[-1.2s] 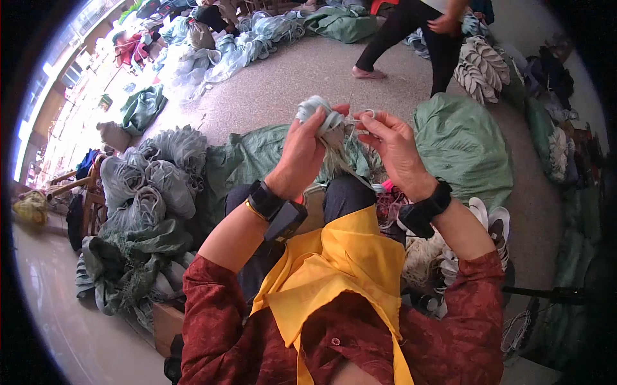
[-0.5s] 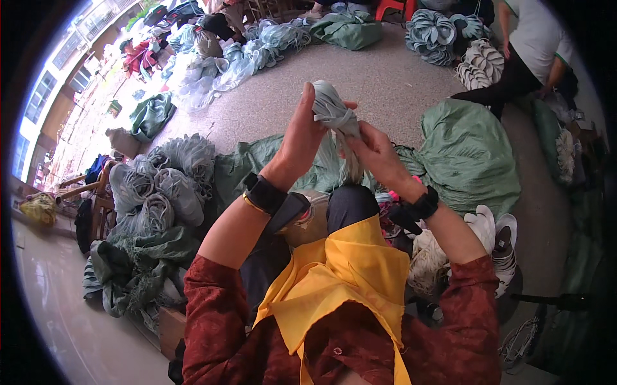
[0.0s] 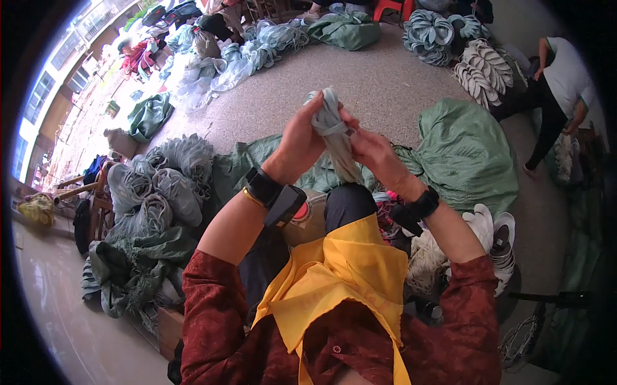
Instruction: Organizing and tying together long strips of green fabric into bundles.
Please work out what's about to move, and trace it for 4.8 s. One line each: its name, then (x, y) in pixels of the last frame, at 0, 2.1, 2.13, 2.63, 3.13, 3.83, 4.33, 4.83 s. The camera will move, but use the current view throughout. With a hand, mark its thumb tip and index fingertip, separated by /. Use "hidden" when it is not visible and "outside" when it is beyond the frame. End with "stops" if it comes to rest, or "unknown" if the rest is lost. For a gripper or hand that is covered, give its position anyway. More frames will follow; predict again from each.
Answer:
bundle of pale green fabric strips: (331, 123) (323, 103) (324, 106) (323, 98) (324, 100) (280, 149) (267, 163) (252, 153)
left hand: (319, 91)/(345, 105) (309, 60)/(334, 79) (301, 59)/(326, 77) (204, 67)/(217, 62) (186, 66)/(200, 71) (197, 86)/(207, 95) (196, 95)/(206, 107) (198, 94)/(208, 104)
right hand: (356, 133)/(341, 140) (338, 140)/(330, 141) (340, 144)/(335, 144) (403, 143)/(403, 142) (429, 142)/(431, 142) (405, 214)/(402, 209) (383, 235)/(381, 213) (305, 192)/(302, 147)

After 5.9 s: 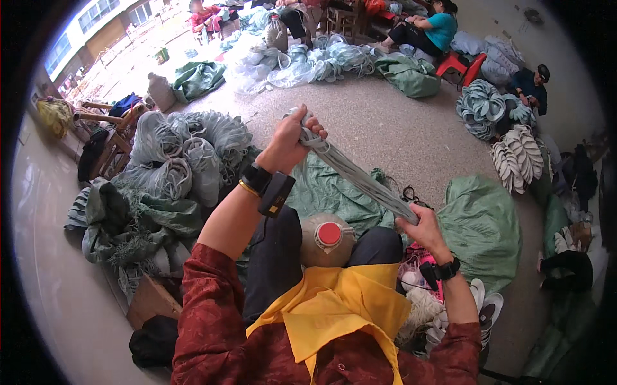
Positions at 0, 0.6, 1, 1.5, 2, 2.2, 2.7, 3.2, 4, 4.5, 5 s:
bundle of pale green fabric strips: (339, 164) (346, 144) (355, 142) (365, 148) (369, 150) (368, 150) (368, 160) (366, 170) (366, 173) (368, 163) (372, 164)
left hand: (302, 105)/(307, 115) (335, 100)/(349, 111) (352, 110)/(369, 119) (362, 115)/(381, 129) (371, 118)/(389, 132) (372, 118)/(390, 133) (378, 130)/(392, 147) (382, 141)/(395, 162) (379, 145)/(390, 161) (368, 128)/(381, 137) (372, 128)/(389, 139)
right hand: (401, 219)/(407, 216) (376, 215)/(375, 199) (380, 175)/(382, 167) (395, 164)/(395, 159) (397, 163)/(395, 161) (407, 162)/(406, 162) (404, 154)/(404, 149) (396, 144)/(395, 136) (392, 143)/(393, 134) (388, 178)/(387, 169) (392, 179)/(396, 175)

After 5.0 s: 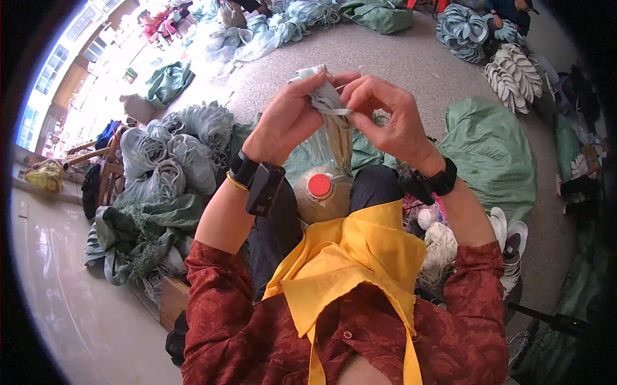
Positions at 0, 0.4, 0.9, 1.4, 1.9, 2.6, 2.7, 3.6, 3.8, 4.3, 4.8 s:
bundle of pale green fabric strips: (328, 102) (329, 97) (339, 109) (338, 108) (336, 114) (334, 117) (335, 117) (334, 118) (341, 121) (338, 124) (327, 121)
left hand: (317, 66)/(340, 71) (324, 67)/(352, 75) (333, 81)/(351, 93) (356, 123)/(359, 107) (345, 121)/(360, 117) (335, 105)/(353, 112) (334, 106)/(352, 113) (330, 96)/(358, 109) (339, 102)/(361, 116) (341, 102)/(361, 119) (333, 100)/(347, 114)
right hand: (355, 112)/(357, 106) (348, 116)/(353, 108) (370, 93)/(372, 95) (381, 94)/(379, 95) (388, 96)/(388, 99) (391, 106)/(405, 117) (391, 102)/(402, 117) (375, 135)/(376, 129) (363, 124)/(364, 118) (383, 120)/(387, 122) (400, 110)/(404, 105)

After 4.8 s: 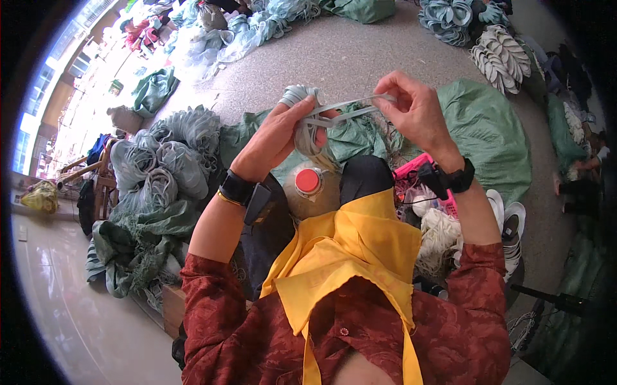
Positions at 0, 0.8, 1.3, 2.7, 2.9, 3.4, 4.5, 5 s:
bundle of pale green fabric strips: (307, 116) (298, 109) (280, 109) (318, 121) (321, 121) (322, 124) (296, 108) (318, 116)
left hand: (310, 93)/(327, 106) (306, 90)/(320, 102) (285, 87)/(303, 101) (324, 101)/(345, 116) (327, 99)/(347, 113) (332, 105)/(349, 118) (293, 88)/(318, 91) (318, 93)/(343, 97)
right hand: (382, 97)/(385, 92) (448, 68)/(424, 85) (465, 56)/(449, 53) (369, 134)/(376, 128) (371, 137)/(379, 132) (360, 141)/(368, 138) (397, 186)/(394, 187) (354, 116)/(347, 128)

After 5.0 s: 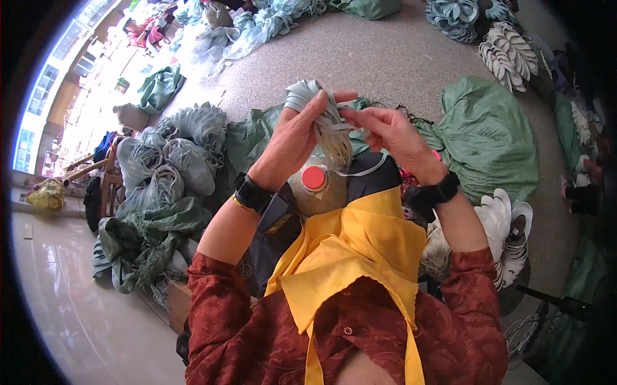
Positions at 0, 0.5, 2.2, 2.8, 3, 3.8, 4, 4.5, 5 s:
bundle of pale green fabric strips: (323, 114) (321, 107) (310, 107) (305, 99) (310, 97) (292, 101) (290, 103) (321, 104) (347, 109)
left hand: (323, 90)/(349, 94) (328, 93)/(342, 101) (313, 91)/(335, 101) (303, 81)/(325, 88) (303, 75)/(325, 82) (278, 73)/(299, 79) (275, 75)/(297, 81) (309, 74)/(336, 86) (341, 88)/(363, 99)
right hand: (360, 113)/(353, 125) (415, 112)/(387, 112) (426, 132)/(426, 129) (507, 144)/(506, 146) (509, 147)/(508, 149) (545, 180)/(545, 176) (548, 197)/(551, 194) (482, 159)/(481, 154) (360, 121)/(363, 117)

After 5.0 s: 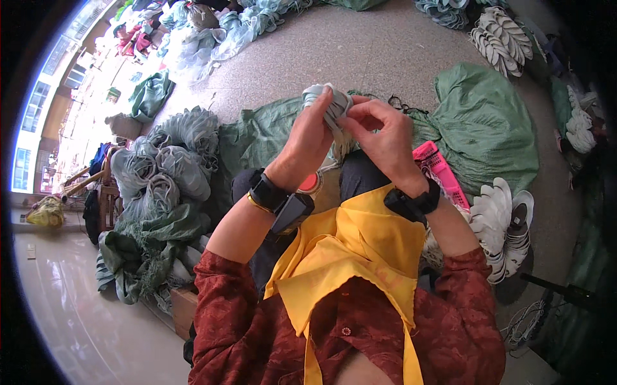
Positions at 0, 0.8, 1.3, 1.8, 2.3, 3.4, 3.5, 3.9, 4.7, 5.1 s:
bundle of pale green fabric strips: (333, 108) (334, 124) (316, 120) (312, 93) (341, 93) (345, 106) (344, 102) (341, 70) (313, 64) (325, 65)
left hand: (325, 86)/(350, 96) (332, 99)/(342, 130) (306, 92)/(306, 122) (291, 65)/(296, 91) (345, 66)/(342, 93) (333, 93)/(363, 119) (344, 93)/(361, 118) (338, 70)/(340, 96) (320, 53)/(335, 69) (337, 55)/(348, 65)
right hand: (348, 120)/(351, 115) (386, 87)/(387, 88) (440, 84)/(439, 84) (436, 99)/(435, 99) (324, 117)/(335, 71) (361, 89)/(351, 75) (361, 85)/(350, 71) (362, 87)/(358, 62) (376, 49)/(371, 43) (356, 47)/(352, 38)

